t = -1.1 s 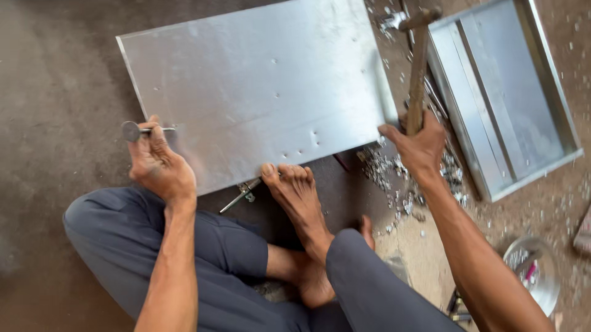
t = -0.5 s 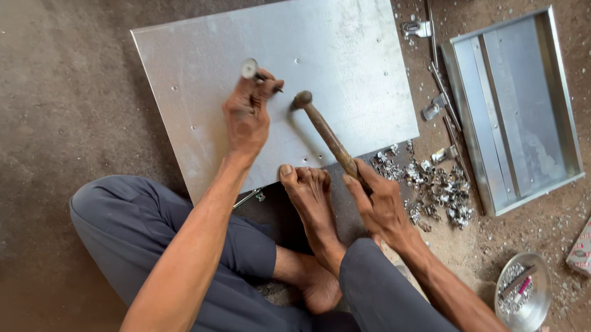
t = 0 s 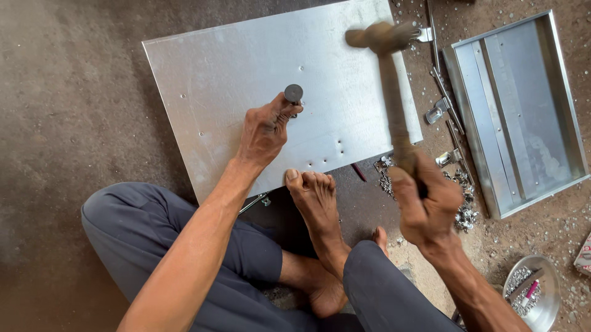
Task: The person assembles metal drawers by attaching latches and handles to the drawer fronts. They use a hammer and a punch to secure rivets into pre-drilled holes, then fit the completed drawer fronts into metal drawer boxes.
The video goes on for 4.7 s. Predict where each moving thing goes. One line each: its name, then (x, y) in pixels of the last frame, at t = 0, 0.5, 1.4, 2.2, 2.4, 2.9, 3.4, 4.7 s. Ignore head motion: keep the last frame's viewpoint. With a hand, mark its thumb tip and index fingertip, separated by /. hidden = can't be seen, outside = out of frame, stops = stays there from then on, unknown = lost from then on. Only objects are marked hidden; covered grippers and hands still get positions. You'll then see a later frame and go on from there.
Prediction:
metal drawer front panel: (282, 97) (282, 97) (282, 97) (298, 93) (261, 53) stops
wooden-handled hammer: (392, 97) (431, 131) (411, 127) (378, 210) stops
round-headed steel punch: (294, 98) (296, 98) (309, 90) (286, 217) stops
metal rod with hasp latch: (256, 201) (256, 201) (256, 201) (256, 201) (278, 195) (298, 193) (240, 190) (258, 172)
left hand: (297, 107)/(296, 98) (296, 104)/(295, 100) (313, 97)/(310, 95) (261, 187)/(254, 173) (271, 190)/(249, 151) (259, 200)/(256, 181) (189, 203)/(191, 173) (310, 184)/(311, 172)
right hand: (401, 173)/(398, 174) (396, 184)/(388, 172) (387, 182)/(389, 169) (373, 156)/(370, 139) (380, 160)/(379, 142) (410, 164)/(408, 154) (407, 151)/(408, 153) (326, 178)/(325, 167)

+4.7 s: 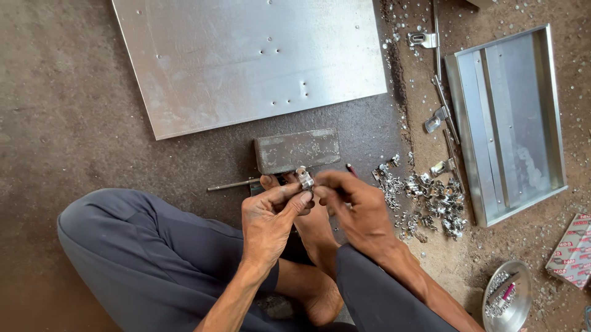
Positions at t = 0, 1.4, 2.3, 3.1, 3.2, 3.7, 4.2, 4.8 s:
metal drawer front panel: (254, 51) (261, 30) (281, 78) outside outside (236, 61) (288, 76) (229, 24)
small shiny metal bracket: (305, 178) (171, 100) (300, 141) hidden hidden hidden hidden hidden
left hand: (308, 195)/(309, 181) (158, 127)/(158, 111) (290, 143)/(287, 139) (148, 145)/(189, 86) (177, 119)/(214, 65) (221, 148)/(235, 138) (204, 134)/(226, 136) (247, 92)/(257, 95)
right hand: (325, 189)/(325, 177) (399, 92)/(406, 92) (316, 141)/(313, 130) (369, 82)/(380, 91) (423, 66)/(436, 81) (285, 104)/(283, 105) (289, 108)/(257, 106) (289, 159)/(307, 117)

